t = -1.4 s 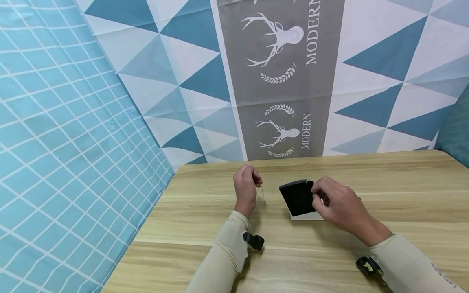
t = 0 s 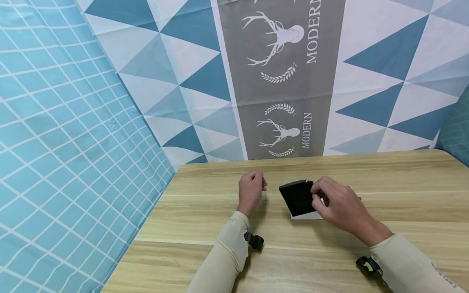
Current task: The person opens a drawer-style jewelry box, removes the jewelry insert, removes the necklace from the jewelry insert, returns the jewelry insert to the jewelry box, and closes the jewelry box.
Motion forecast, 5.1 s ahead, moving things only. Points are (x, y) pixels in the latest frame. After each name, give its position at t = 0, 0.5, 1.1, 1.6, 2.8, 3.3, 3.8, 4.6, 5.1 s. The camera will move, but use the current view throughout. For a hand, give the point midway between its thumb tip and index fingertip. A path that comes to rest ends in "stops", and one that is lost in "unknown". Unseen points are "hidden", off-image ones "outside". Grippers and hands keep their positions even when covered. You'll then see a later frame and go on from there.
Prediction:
black jewelry insert: (299, 197) (299, 197) (299, 197) (298, 197) (299, 198) (299, 197) (301, 195) (309, 188) (311, 187)
left hand: (259, 179) (262, 183) (259, 186) (258, 188) (257, 195) (262, 187) (268, 189) (276, 194) (281, 197)
right hand: (313, 196) (313, 196) (313, 197) (313, 197) (313, 197) (314, 196) (315, 195) (324, 188) (326, 187)

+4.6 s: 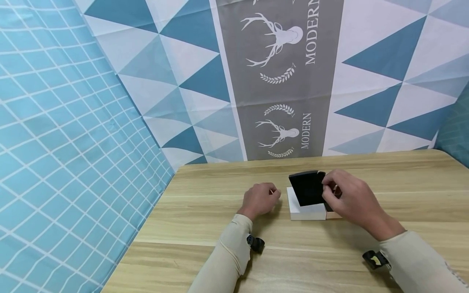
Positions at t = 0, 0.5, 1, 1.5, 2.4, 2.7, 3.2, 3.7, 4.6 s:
black jewelry insert: (309, 188) (310, 187) (313, 186) (317, 185) (323, 184) (325, 184) (330, 185) (334, 184) (338, 186)
left hand: (276, 195) (281, 197) (286, 201) (287, 204) stops
right hand: (324, 189) (325, 188) (329, 186) (332, 185) (339, 183) (341, 182) (346, 180) (349, 180) (352, 181)

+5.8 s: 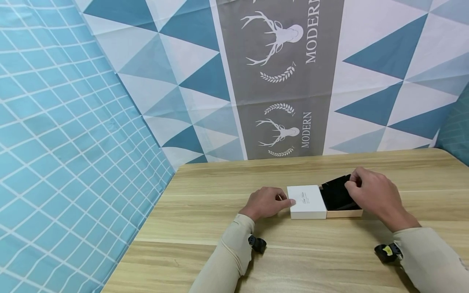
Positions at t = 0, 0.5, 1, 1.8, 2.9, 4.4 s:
right hand: (352, 186) (352, 187) (349, 190) (346, 189) (346, 192) (349, 196)

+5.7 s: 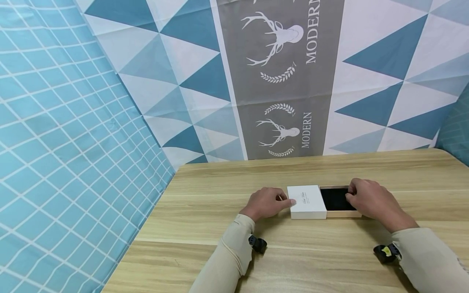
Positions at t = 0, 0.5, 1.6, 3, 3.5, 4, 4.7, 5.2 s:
right hand: (348, 197) (348, 197) (350, 197) (346, 197) (344, 197) (341, 197) (339, 198) (337, 198)

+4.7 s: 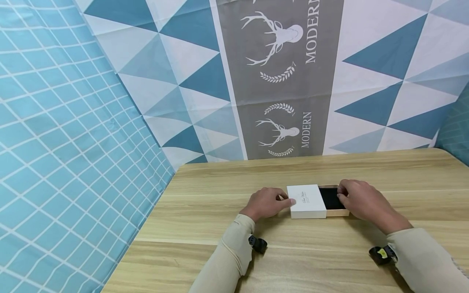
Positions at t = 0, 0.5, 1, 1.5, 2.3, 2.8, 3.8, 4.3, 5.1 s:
right hand: (339, 197) (337, 197) (334, 198) (334, 198) (331, 199) (329, 199) (326, 197) stops

